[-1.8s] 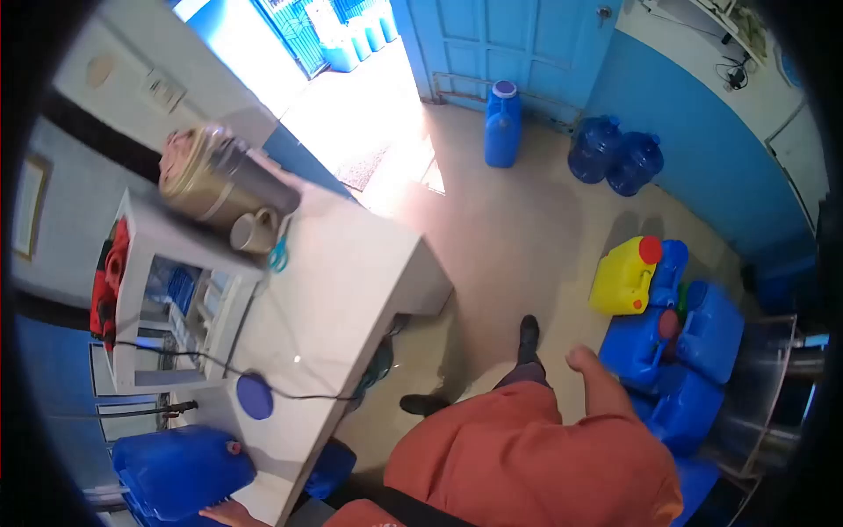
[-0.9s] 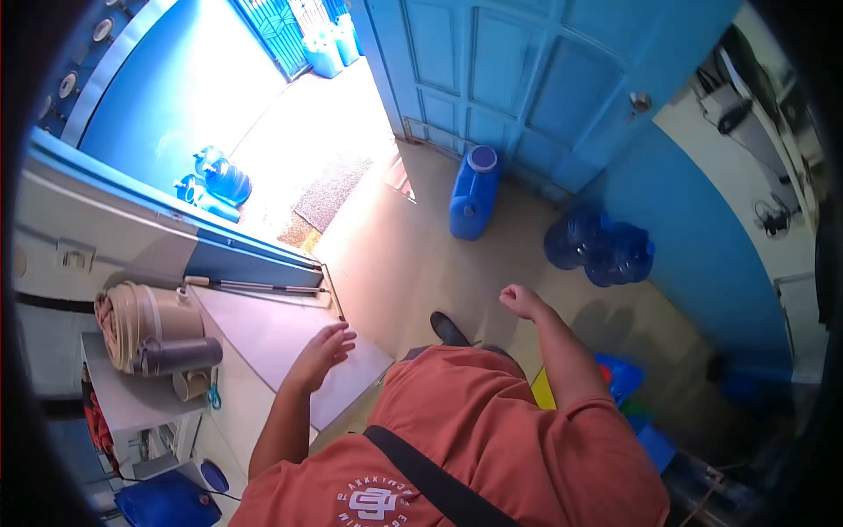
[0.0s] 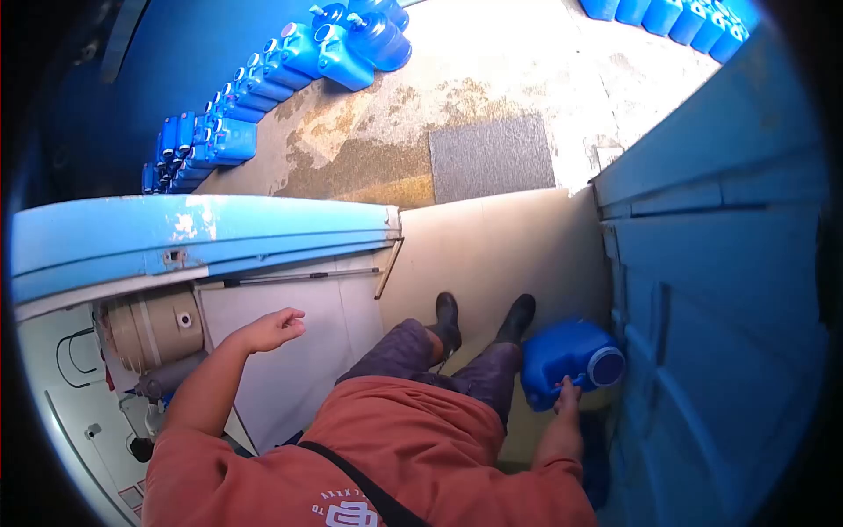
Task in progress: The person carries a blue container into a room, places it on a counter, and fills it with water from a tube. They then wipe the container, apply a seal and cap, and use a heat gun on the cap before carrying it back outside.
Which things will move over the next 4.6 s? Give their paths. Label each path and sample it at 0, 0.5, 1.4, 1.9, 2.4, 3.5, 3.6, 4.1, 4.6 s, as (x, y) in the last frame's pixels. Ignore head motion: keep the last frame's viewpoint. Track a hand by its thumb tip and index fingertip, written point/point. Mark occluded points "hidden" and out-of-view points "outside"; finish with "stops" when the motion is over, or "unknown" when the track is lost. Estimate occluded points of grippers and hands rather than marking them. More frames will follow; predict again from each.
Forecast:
blue water container with purple cap: (569, 362) (559, 303) (457, 70) (382, 65) (310, 108) (234, 127) stops
left hand: (301, 328)/(300, 318) (304, 161)/(310, 163) (256, 157)/(260, 164) (225, 185)/(232, 192) (204, 199)/(208, 206) (191, 190)/(193, 189) (198, 168)/(199, 167) (208, 152)/(208, 153) (209, 151)/(208, 152)
right hand: (566, 376)/(566, 377) (542, 336)/(553, 338) (445, 71)/(456, 71) (365, 61)/(374, 60) (292, 106)/(298, 102) (216, 135)/(219, 127) (214, 140)/(220, 134) stops

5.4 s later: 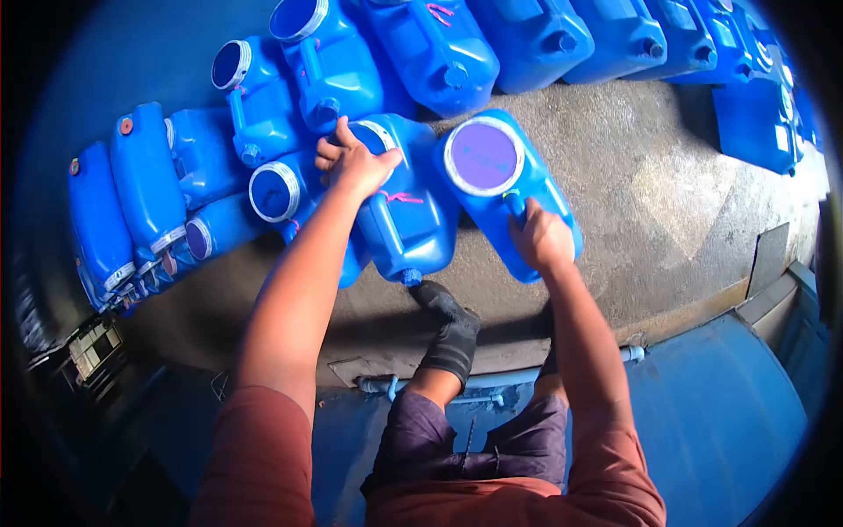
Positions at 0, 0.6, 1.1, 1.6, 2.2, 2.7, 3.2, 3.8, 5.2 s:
blue water container with purple cap: (511, 195) (590, 211) (660, 298) hidden hidden hidden hidden hidden hidden
blue water container with light blue cap and pink ribbon: (402, 200) (375, 191) (375, 191) hidden hidden hidden hidden hidden hidden
left hand: (396, 154)/(336, 120) (521, 320)/(512, 260) (537, 454)/(510, 413) (811, 213)/(798, 176) unknown
right hand: (514, 217)/(528, 218) (548, 259)/(572, 245) (709, 425)/(705, 425) (753, 379)/(746, 384) (781, 350)/(779, 351) (793, 362)/(791, 362) (772, 379)/(770, 376) (748, 484)/(746, 483) outside

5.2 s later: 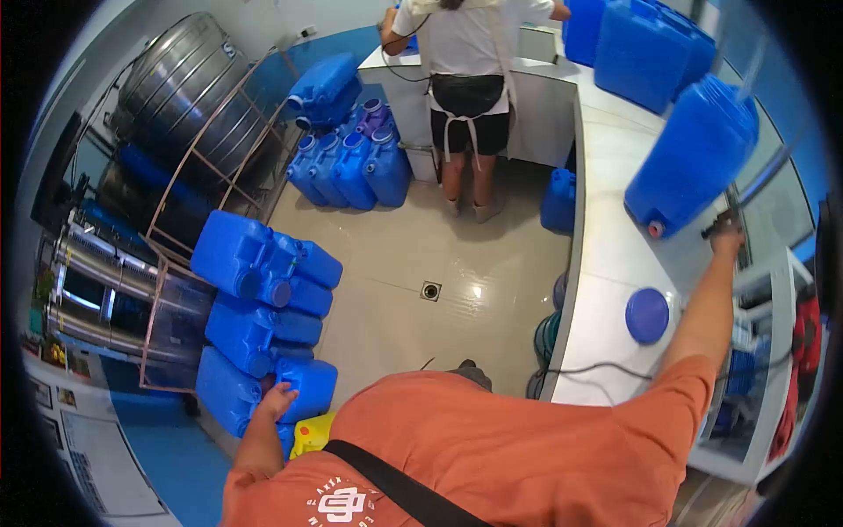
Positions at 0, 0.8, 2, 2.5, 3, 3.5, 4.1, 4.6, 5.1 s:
round purple cap: (647, 316) (647, 316) (647, 316) (647, 316) (647, 316) (647, 316) (645, 318) (657, 268) (634, 245)
white printed shrink seal: hidden hidden hidden hidden hidden hidden (725, 335) (698, 273) (668, 243)
left hand: (297, 393)/(288, 385) (341, 282)/(333, 275) (700, 68)/(702, 63) (765, 96)/(748, 95) (756, 98)/(754, 103) (609, 186)/(614, 191) (651, 315)/(675, 310) (693, 279)/(685, 285) (670, 253)/(665, 257)
right hand: (718, 221)/(727, 213) (725, 231)/(732, 226) (656, 305)/(661, 298) (655, 278)/(661, 277) (731, 325)/(731, 328) (740, 337)/(739, 346) (727, 352)/(725, 353) (689, 276)/(700, 283) (734, 325)/(728, 332)

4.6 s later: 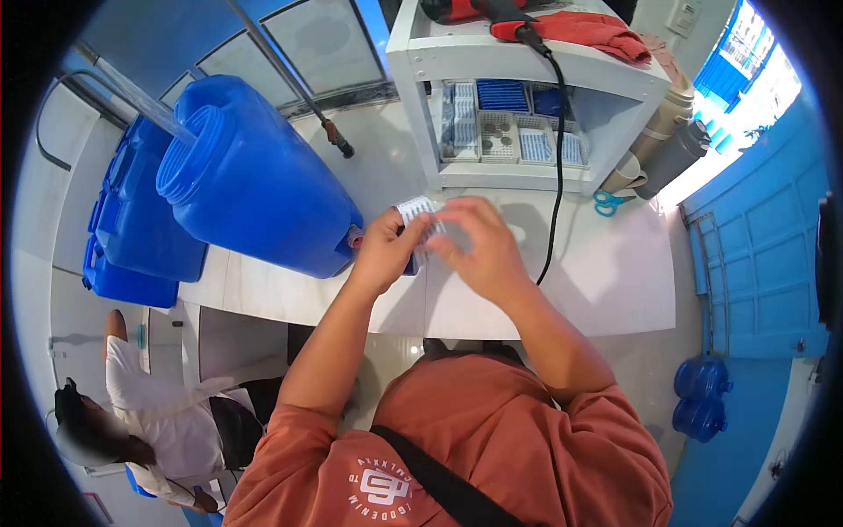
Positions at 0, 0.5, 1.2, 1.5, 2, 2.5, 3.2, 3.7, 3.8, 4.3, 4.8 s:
round purple cap: (410, 260) (384, 289) (368, 320) (373, 315) (366, 328) (383, 258) (409, 222) (432, 252) (432, 252) (382, 226) (386, 227)
white printed shrink seal: (419, 216) (379, 250) (364, 287) (369, 277) (358, 293) (401, 246) (408, 241) (388, 255) (381, 258) (376, 279) (385, 278)
left hand: (425, 218)/(428, 223) (393, 250)/(395, 251) (364, 286)/(373, 287) (374, 280)/(379, 282) (362, 296)/(368, 297) (407, 247)/(406, 243) (402, 229)/(380, 200) (385, 262)/(404, 225) (380, 268)/(403, 227) (318, 263)/(350, 219) (323, 260)/(356, 219)
right hand: (432, 245)/(439, 223) (469, 134)/(475, 140) (474, 91)/(482, 93) (339, 147)/(331, 127) (343, 137)/(345, 131) (413, 234)/(420, 240) (439, 280)/(446, 279) (446, 182)/(435, 185) (428, 188)/(415, 192) (425, 280)/(424, 188) (426, 272)/(423, 193)

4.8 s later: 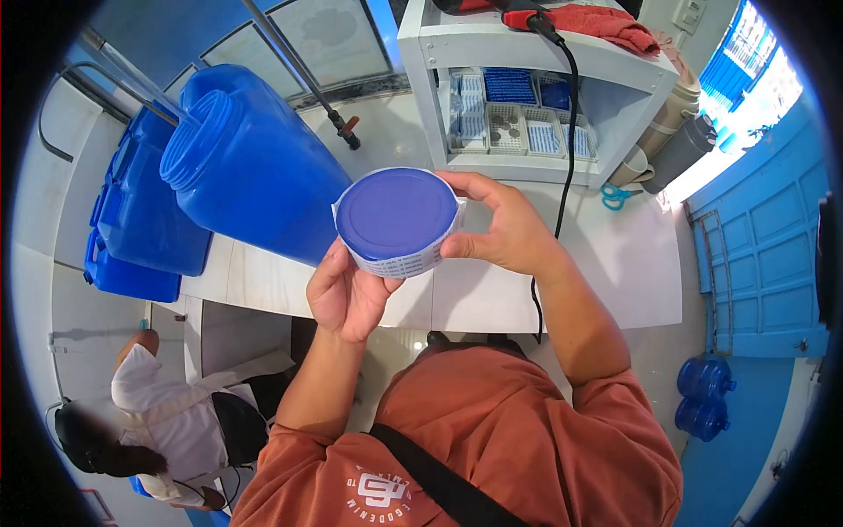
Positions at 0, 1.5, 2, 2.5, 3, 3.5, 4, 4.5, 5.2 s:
round purple cap: (396, 215) (376, 221) (359, 167) (376, 136) (375, 140) (373, 148) (382, 180) (402, 192) (376, 132)
white printed shrink seal: (398, 265) (290, 290) (326, 207) (364, 172) (361, 179) (363, 184) (380, 231) (362, 183) (383, 169)
red and black heat gun: (501, 7) outside (730, 171) (594, 277) (587, 285) (566, 288) (598, 238) (566, 262) (606, 230)
left hand: (334, 247)/(367, 206) (331, 276)/(348, 201) (268, 199)/(333, 147) (293, 171)/(356, 116) (294, 177)/(354, 123) (290, 183)/(349, 129) (289, 179)/(364, 138) (349, 169)/(386, 153) (319, 166)/(353, 131)
right hand: (442, 258)/(437, 180) outside (674, 276)/(663, 205) (579, 330)/(577, 317) (586, 328)/(577, 323) (571, 333)/(567, 325) (605, 312)/(587, 279) (579, 319)/(582, 298) (602, 296)/(606, 289)

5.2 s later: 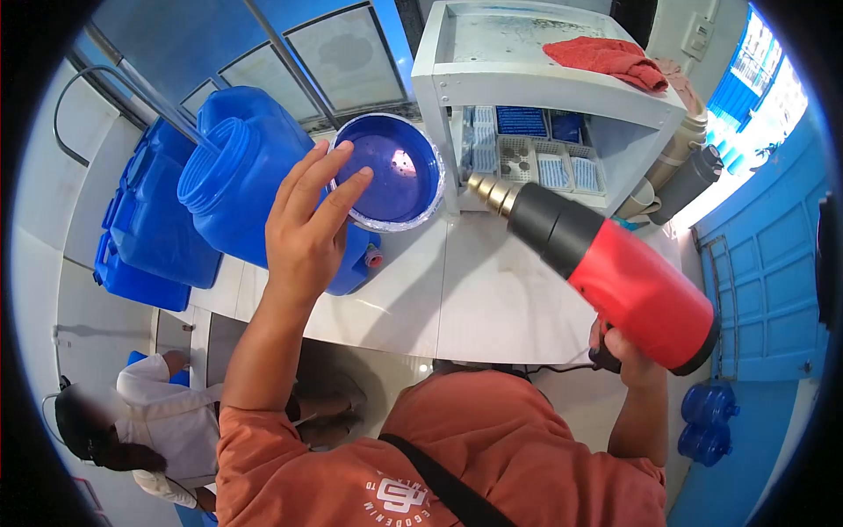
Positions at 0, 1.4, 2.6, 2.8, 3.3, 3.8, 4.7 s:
round purple cap: (387, 171) (456, 283) (468, 257) stops
white printed shrink seal: (391, 225) (470, 310) (452, 290) (452, 290) hidden hidden hidden
red and black heat gun: (609, 270) (625, 237) (489, 9) stops
red cloth: (606, 61) (606, 61) (615, 47) (541, 34) (251, 109) (232, 225) (354, 204)
left hand: (332, 203)/(365, 172) (439, 293)/(443, 298) (190, 275)/(188, 247) (155, 204)/(160, 178) (164, 193)/(199, 161) (141, 194)/(199, 153) (151, 206)/(191, 157)
right hand: (600, 336)/(605, 329) (660, 309)/(633, 281) (611, 33)/(617, 28) outside (259, 115)/(254, 112) (220, 278)/(201, 263) (347, 180)/(341, 182)

